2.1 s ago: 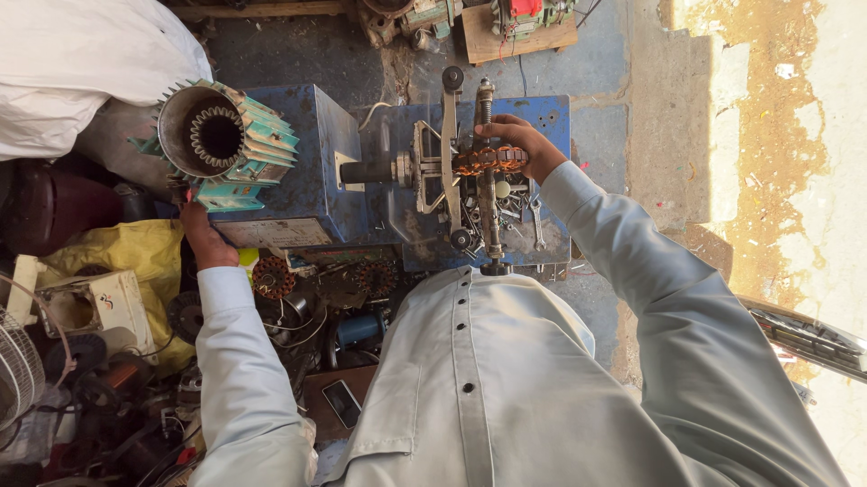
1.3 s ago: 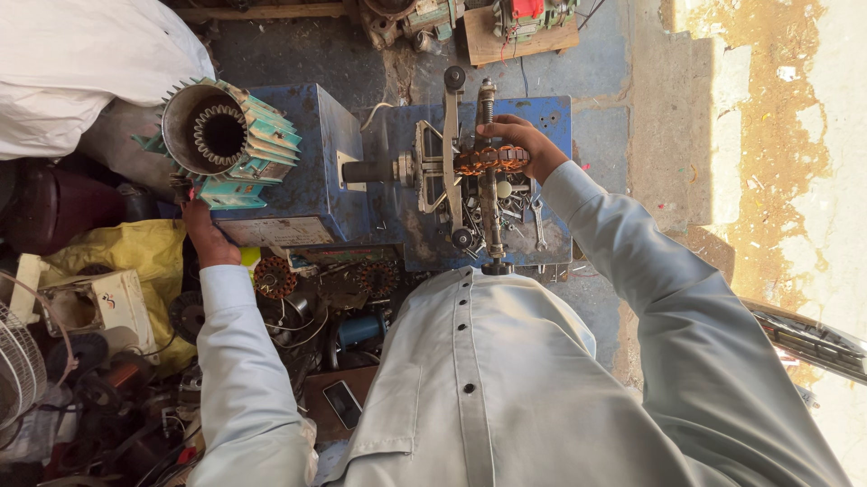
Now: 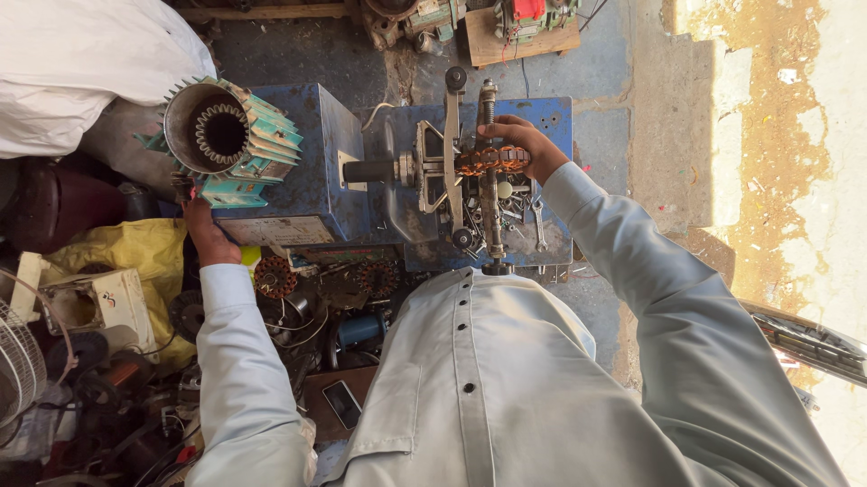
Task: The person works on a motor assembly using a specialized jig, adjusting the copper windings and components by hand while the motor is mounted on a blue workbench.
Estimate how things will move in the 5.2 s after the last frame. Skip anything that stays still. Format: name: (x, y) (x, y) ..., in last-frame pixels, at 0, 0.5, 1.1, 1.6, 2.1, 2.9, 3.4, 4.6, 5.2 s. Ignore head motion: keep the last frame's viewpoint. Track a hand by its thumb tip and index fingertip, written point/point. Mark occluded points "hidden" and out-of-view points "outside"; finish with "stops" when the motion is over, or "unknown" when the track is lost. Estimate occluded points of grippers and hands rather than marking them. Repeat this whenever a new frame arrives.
copper-wound fan stator: (493, 161) (494, 161) (492, 161) (492, 164) (492, 164) (491, 163) (493, 163) (512, 169) (514, 168)
left hand: (201, 198)/(200, 181) (203, 197)/(201, 179) (206, 197)/(207, 180) (203, 198)/(191, 175) (205, 199)/(205, 183) (205, 198)/(214, 196) (202, 195)/(213, 194) (493, 195)/(490, 152) (482, 166)/(487, 139)
right hand: (485, 128)/(489, 122) (487, 129)/(490, 121) (485, 131)/(486, 123) (483, 132)/(487, 125) (484, 132)/(486, 126) (484, 132)/(489, 126) (489, 135)/(489, 131) (518, 175)/(531, 150) (544, 171)/(542, 150)

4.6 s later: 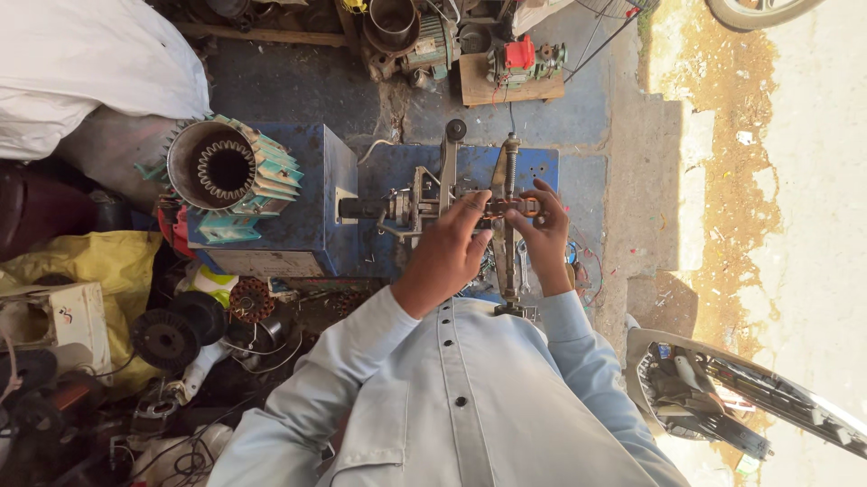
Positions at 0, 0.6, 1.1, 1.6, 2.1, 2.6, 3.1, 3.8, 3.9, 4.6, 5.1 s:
copper-wound fan stator: (504, 208) (505, 207) (505, 201) (510, 205) (511, 205) (512, 204) (507, 205) (499, 205) (495, 203) (489, 203) (482, 204)
left hand: (488, 235)/(486, 195) (476, 204)/(483, 181) (502, 237)/(507, 232) (498, 209)/(492, 205) (503, 216)/(496, 210) (501, 219)/(499, 215) (497, 183)/(489, 180) (490, 155)/(481, 151) (488, 149)/(480, 146) (486, 136)/(479, 131) (485, 134)/(483, 130)
right hand: (508, 212)/(521, 190) (533, 209)/(531, 189) (520, 223)/(516, 209) (513, 227)/(516, 219) (517, 220)/(517, 213) (517, 220)/(519, 213) (508, 222)/(511, 216) (541, 196)/(524, 193) (528, 200)/(525, 199) (523, 172)/(512, 181) (488, 196)/(481, 197)

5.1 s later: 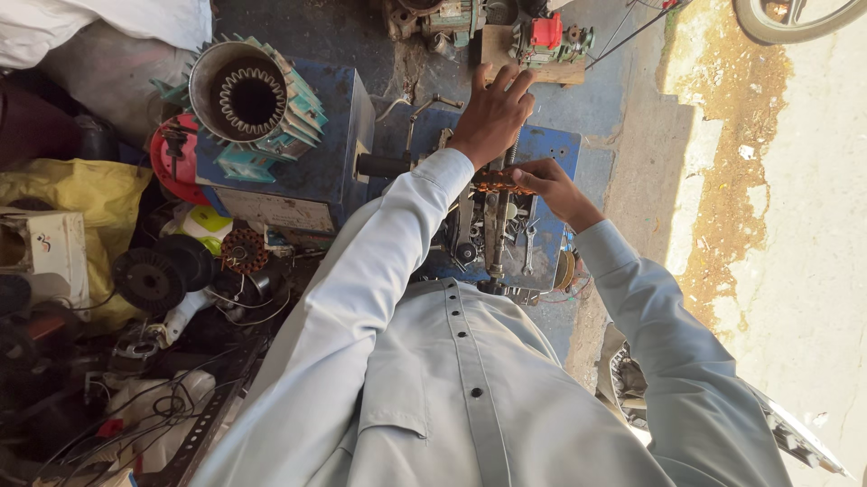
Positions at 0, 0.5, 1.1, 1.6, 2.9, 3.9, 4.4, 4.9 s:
left hand: (521, 108)/(520, 104) (480, 168)/(479, 147) (162, 155)/(167, 153) (262, 236)/(239, 230) (192, 207)/(211, 192) (204, 147)/(209, 132) (207, 149)/(204, 134) (207, 150)/(202, 133)
right hand: (513, 173)/(502, 174) (554, 134)/(526, 147) (536, 131)/(518, 144) (514, 162)/(507, 138) (515, 140)/(506, 140) stops

